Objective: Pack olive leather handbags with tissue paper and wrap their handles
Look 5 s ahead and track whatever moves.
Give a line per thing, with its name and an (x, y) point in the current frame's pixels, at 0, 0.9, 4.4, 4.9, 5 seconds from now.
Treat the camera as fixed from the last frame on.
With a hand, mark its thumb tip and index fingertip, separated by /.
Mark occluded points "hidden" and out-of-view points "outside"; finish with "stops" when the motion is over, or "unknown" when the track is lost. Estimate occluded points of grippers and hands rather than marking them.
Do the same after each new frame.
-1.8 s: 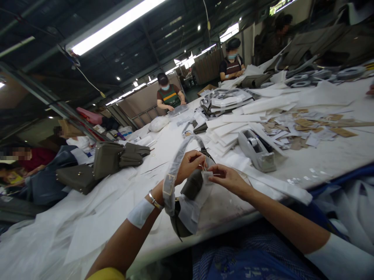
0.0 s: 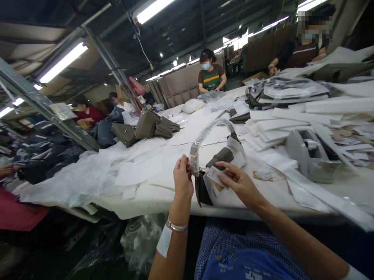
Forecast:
small clear pouch with brown tag: (216, 179) (203, 168) hidden hidden hidden
coiled strap in plastic wrap: hidden hidden hidden (309, 98) (316, 95)
left hand: (187, 155)/(188, 163) (189, 170)/(192, 163) unknown
right hand: (219, 175)/(215, 165) (204, 169)/(200, 168) (310, 100)/(303, 99) (308, 98)/(311, 96) (324, 93)/(320, 96)

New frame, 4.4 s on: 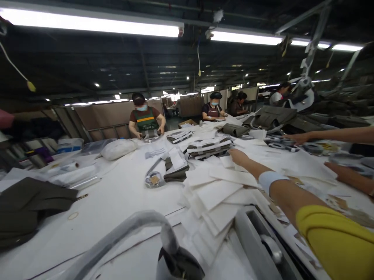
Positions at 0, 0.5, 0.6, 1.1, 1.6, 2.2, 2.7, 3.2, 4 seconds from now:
olive handbag wrapped in tissue: (175, 263) (175, 263) (175, 263) outside (152, 274) outside outside (151, 279) outside
coiled strap in plastic wrap: hidden (230, 153) (235, 151) (244, 196) outside hidden hidden hidden hidden
right hand: (233, 155)/(227, 153) (230, 152)/(231, 150) (240, 150)/(238, 152) (281, 217)/(247, 198) unknown

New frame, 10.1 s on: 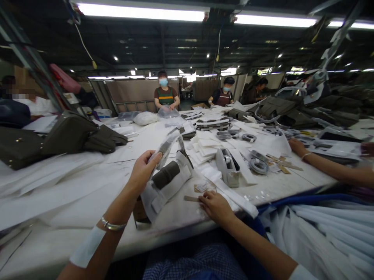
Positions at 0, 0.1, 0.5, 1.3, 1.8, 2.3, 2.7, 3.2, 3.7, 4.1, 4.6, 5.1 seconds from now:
olive handbag wrapped in tissue: (166, 182) (166, 183) (162, 184) (160, 189) (159, 188) (159, 190) (163, 191) (165, 192) (168, 193) (169, 193) (175, 188) (174, 186)
coiled strap in plastic wrap: (163, 152) (163, 153) (159, 154) (157, 157) (161, 156) (159, 159) (167, 160) (169, 158) (170, 163) (168, 164) (166, 164) (165, 161)
brown and white paper strip: (192, 199) (192, 199) (190, 195) (160, 156) (156, 154) (156, 156) (164, 161) (166, 160) (163, 164) (165, 166) (162, 171) (162, 168)
left hand: (161, 154)/(161, 157) (161, 154)/(161, 157) (157, 148)/(157, 156) (159, 155)/(159, 159) (161, 157)/(155, 147) (160, 159)/(162, 152) (165, 163)/(165, 155) (163, 165)/(167, 160) (159, 173)/(162, 158) (162, 169)/(164, 163) (162, 172)/(158, 167) (161, 169)/(158, 165)
right hand: (202, 202)/(199, 198) (198, 203)/(198, 201) (195, 196)/(194, 197) (167, 153)/(162, 155) (163, 153)/(164, 159) (170, 159)/(167, 162) (168, 161)/(167, 165) (169, 163)/(170, 170) (164, 168)/(166, 175) (170, 167)/(169, 174) (207, 166)/(205, 163) (235, 165)/(233, 168)

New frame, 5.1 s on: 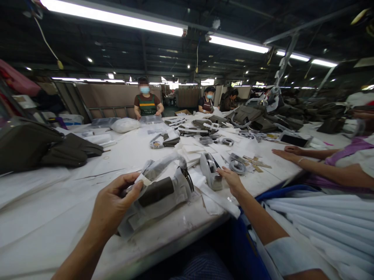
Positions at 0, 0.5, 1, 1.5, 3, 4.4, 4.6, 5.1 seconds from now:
coiled strap in plastic wrap: (147, 172) (146, 171) (150, 173) (148, 175) (148, 178) (152, 180) (150, 176) (146, 183)
brown and white paper strip: (143, 180) (142, 179) (147, 181) (147, 184) (152, 187) (156, 188) (148, 182) (146, 181)
piece of clear tape: (216, 167) (218, 182) (170, 185) (149, 184) hidden hidden hidden hidden
left hand: (141, 182)/(138, 178) (141, 180)/(137, 176) (145, 183)/(144, 180) (146, 188)/(145, 181) (148, 191)/(152, 182) (149, 191)/(152, 181) (144, 184)/(146, 176) (149, 186)/(144, 174)
right hand: (217, 169)/(216, 172) (219, 186)/(220, 187) (173, 191)/(171, 191) (148, 184)/(152, 194) (156, 191)/(159, 189) (155, 189)/(151, 191) (153, 192)/(152, 187) (158, 193)/(151, 183)

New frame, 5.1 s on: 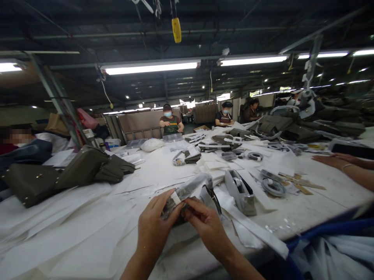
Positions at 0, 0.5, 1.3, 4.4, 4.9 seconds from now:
olive handbag wrapped in tissue: (186, 214) (183, 218) (157, 157) stops
coiled strap in plastic wrap: (174, 201) (176, 196) (183, 189) hidden hidden
olive handbag with gold studs: (83, 166) (83, 166) (83, 166) (141, 183) (176, 233)
left hand: (178, 204)/(173, 191) (174, 198)/(171, 186) (146, 209)/(141, 193) (144, 191)/(158, 178) (170, 271)/(173, 228)
right hand: (186, 211)/(180, 201) (195, 229)/(189, 229) (197, 249)/(189, 247) unknown

